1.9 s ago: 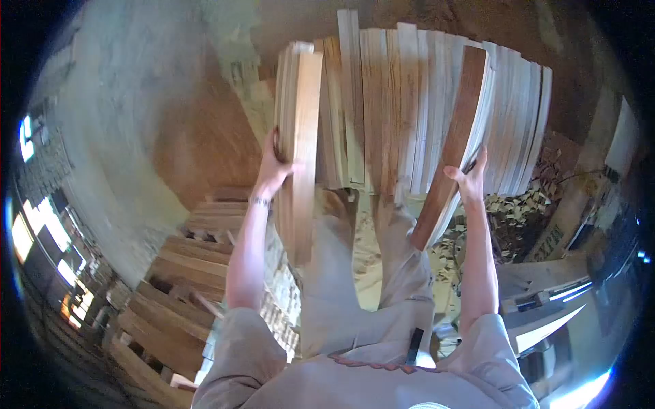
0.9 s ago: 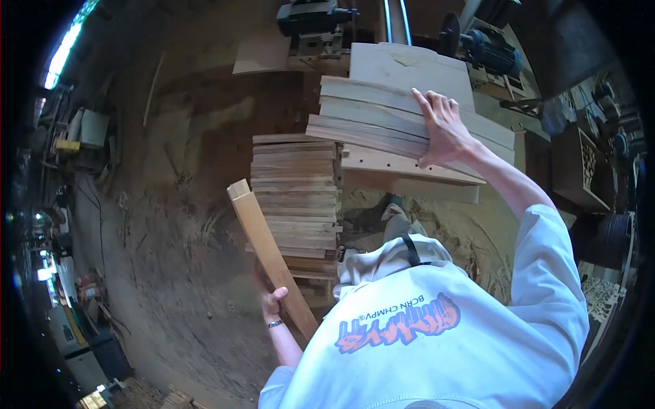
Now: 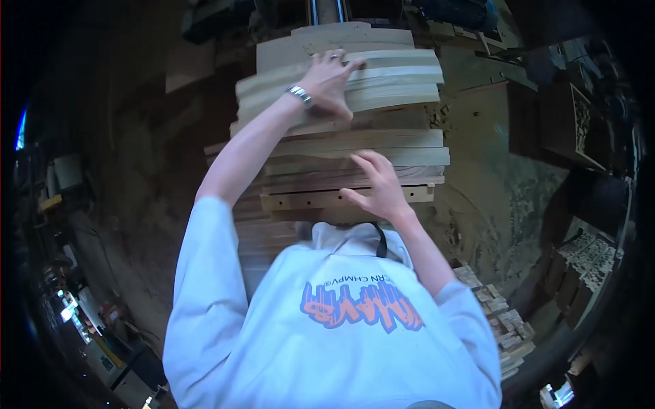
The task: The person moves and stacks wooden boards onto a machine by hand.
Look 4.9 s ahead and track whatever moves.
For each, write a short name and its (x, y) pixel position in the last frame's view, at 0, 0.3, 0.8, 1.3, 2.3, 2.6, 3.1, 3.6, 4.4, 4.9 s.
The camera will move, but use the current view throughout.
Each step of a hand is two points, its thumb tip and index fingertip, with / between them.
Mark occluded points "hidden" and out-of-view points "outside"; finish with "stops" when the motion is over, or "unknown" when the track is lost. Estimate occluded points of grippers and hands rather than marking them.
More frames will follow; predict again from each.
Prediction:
bundle of pale wooden boards: (340, 90) (362, 112) (357, 104) (357, 104) (357, 104) (357, 104) (357, 104) (351, 102) (349, 104) (344, 105)
bundle of pale and reddish boards: (343, 155) (356, 162) (350, 160) (347, 160) stops
left hand: (343, 113)/(362, 59) (363, 112)/(364, 77) (257, 184)/(258, 180) (258, 178)/(260, 174) (257, 160)/(258, 157) (254, 155)/(257, 153) (251, 145)/(257, 140) (252, 140)/(255, 137) (249, 126)/(260, 126) (244, 111)/(251, 110)
right hand: (347, 193)/(356, 158) (445, 171)/(452, 173) (433, 172)/(432, 176) (435, 155)/(434, 154) (432, 132)/(428, 136) (431, 127)/(430, 132) (433, 125)/(429, 129) (430, 123)/(430, 127) (446, 98)/(442, 101) (430, 97)/(432, 107)

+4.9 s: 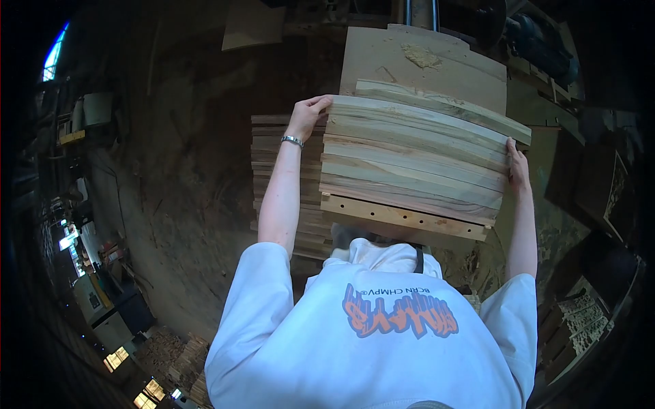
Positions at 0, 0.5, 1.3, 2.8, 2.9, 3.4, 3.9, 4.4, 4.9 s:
bundle of pale wooden boards: (425, 119) (425, 121) (422, 120) (429, 141) (429, 141) (426, 110) (424, 98) (427, 94) (412, 86)
bundle of pale and reddish boards: (412, 177) (412, 177) (412, 177) (417, 184) (416, 177) (419, 169) (424, 161) (426, 161) (414, 161)
sliding wooden saw table: (418, 125) (418, 125) (418, 125) (418, 125) (418, 125) (422, 121) (423, 114) (425, 111) (414, 107)
left hand: (325, 96)/(332, 96) (330, 92)/(339, 98) (334, 79)/(343, 82) (343, 184)/(325, 163) (404, 186)/(400, 159) (444, 116)/(439, 94) (441, 88)/(431, 67) (439, 83)/(427, 61) (435, 81)/(427, 59)
right hand: (509, 140)/(504, 147) (529, 129)/(519, 132) (513, 122)/(506, 122) (424, 209)/(452, 190) (405, 205)/(431, 188) (412, 197)/(429, 183) (416, 182)/(432, 169) (416, 179)/(429, 167) (414, 176)/(425, 166)

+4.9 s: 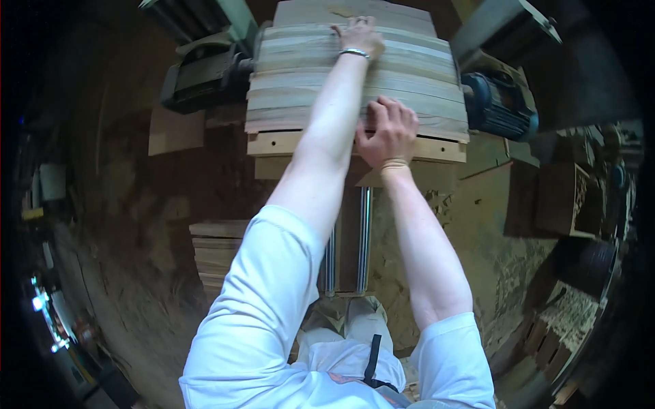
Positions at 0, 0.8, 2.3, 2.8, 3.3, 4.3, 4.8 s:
bundle of pale wooden boards: (353, 51) (349, 53) (361, 294) (364, 294) (360, 381) hidden outside
bundle of pale and reddish boards: (358, 102) (353, 110) (357, 338) (367, 358) (385, 348) (166, 341) outside
sliding wooden saw table: (355, 66) (350, 68) (359, 283) (359, 283) (359, 283) hidden hidden
left hand: (376, 34)/(368, 18) (368, 32)/(363, 14) (376, 306)/(386, 280) (349, 315)/(384, 273) outside/(360, 342) unknown
right hand: (359, 122)/(373, 105) (354, 119)/(380, 93) (438, 307)/(456, 290) (384, 352)/(407, 324) (370, 364)/(367, 332) (142, 367)/(137, 338) unknown

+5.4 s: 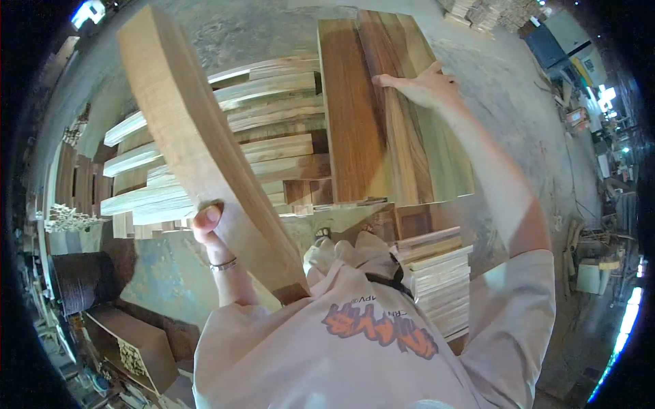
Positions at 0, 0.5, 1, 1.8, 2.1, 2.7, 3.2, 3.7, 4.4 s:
bundle of pale wooden boards: (210, 164) (288, 109) (318, 100) (335, 108) (338, 115) (347, 111) (349, 115) (395, 131) (395, 131)
bundle of pale and reddish boards: (418, 112) (408, 106) (396, 105) (410, 102) (410, 103) (408, 98) (420, 117) (382, 99) (382, 99)
left hand: (206, 214)/(221, 170) (298, 83)/(259, 66) (347, 86)/(280, 59) (361, 77)/(316, 74) (323, 80)/(319, 80) (380, 212)/(344, 142) (360, 201)/(330, 137) (314, 203)/(300, 174) (439, 278)/(448, 260)
right hand: (380, 84)/(441, 64) (412, 83)/(420, 90) (415, 83)/(424, 94) (462, 86)/(426, 80) (489, 126)/(448, 110) (427, 206)/(473, 162) (408, 203)/(477, 175) (394, 317)/(409, 300) (425, 321)/(423, 322)

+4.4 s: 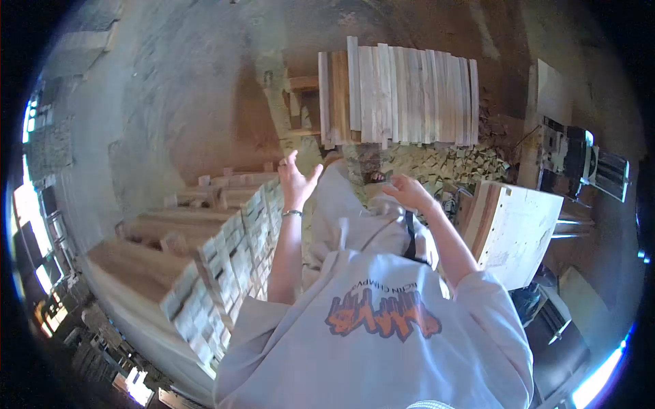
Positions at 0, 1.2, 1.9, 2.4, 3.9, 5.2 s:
bundle of grey wooden boards: (370, 94) (370, 94) (364, 84) (360, 81) (329, 107) (505, 250)
bundle of grey and brown boards: (411, 96) (411, 96) (411, 96) (402, 98) (486, 131) (490, 273)
left hand: (320, 168)/(296, 152) (357, 118)/(339, 106) (367, 111)/(339, 92) (363, 106)/(341, 83) (322, 141)/(309, 106) (505, 249)/(523, 266)
right hand: (382, 191)/(392, 179) (376, 138)/(388, 148) (355, 120)/(367, 118) (382, 128)/(412, 137) (470, 174)/(479, 148) (454, 317)/(456, 325)

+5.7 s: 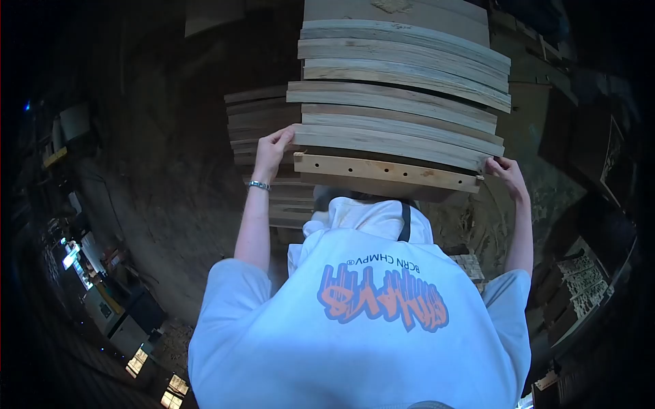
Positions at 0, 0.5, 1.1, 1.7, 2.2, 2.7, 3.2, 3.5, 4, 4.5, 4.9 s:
left hand: (289, 130)/(289, 126) (289, 137)/(297, 129) (290, 127)/(293, 125) (291, 97)/(293, 95) (292, 91)/(296, 90) (292, 76)/(295, 79) (291, 71)/(297, 71) (294, 61)/(298, 63) (290, 66)/(295, 67) (291, 52)/(300, 52) (293, 29)/(297, 32)
right hand: (488, 159)/(485, 161) (482, 166)/(480, 159) (486, 146)/(484, 151) (489, 127)/(485, 128) (491, 123)/(491, 118) (495, 111)/(489, 110) (498, 106)/(490, 105) (500, 84)/(492, 85) (495, 88)/(488, 89) (494, 86)/(488, 85) (497, 70)/(490, 72)

